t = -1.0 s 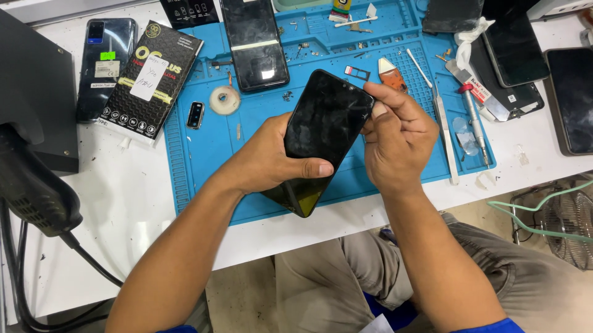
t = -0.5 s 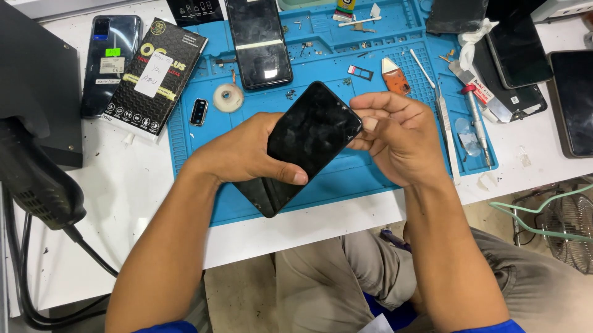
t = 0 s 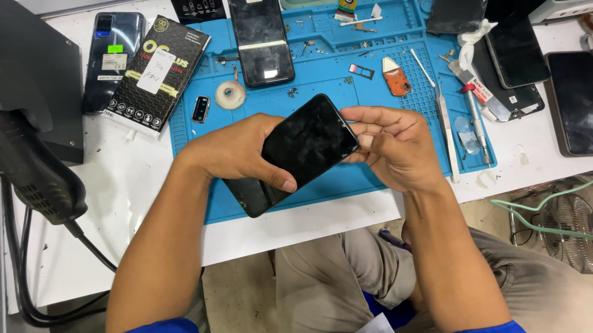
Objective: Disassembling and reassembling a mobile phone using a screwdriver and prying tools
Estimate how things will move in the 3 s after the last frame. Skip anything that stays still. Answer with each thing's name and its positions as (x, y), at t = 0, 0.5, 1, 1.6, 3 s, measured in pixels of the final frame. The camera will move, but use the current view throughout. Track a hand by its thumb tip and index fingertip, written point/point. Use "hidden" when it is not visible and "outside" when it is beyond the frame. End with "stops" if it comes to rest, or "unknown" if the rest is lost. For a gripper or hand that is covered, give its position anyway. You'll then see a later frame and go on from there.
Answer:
black smartphone with cracked screen: (293, 154) (287, 158) (286, 159) (292, 97) (316, 90)
left hand: (291, 186)/(309, 148) (285, 191)/(303, 156) (285, 194)/(301, 159) (315, 106)/(294, 81) (325, 149)/(314, 74)
right hand: (364, 141)/(346, 114) (358, 150)/(340, 121) (356, 152)/(339, 121) (316, 168)/(313, 124) (311, 171)/(323, 110)

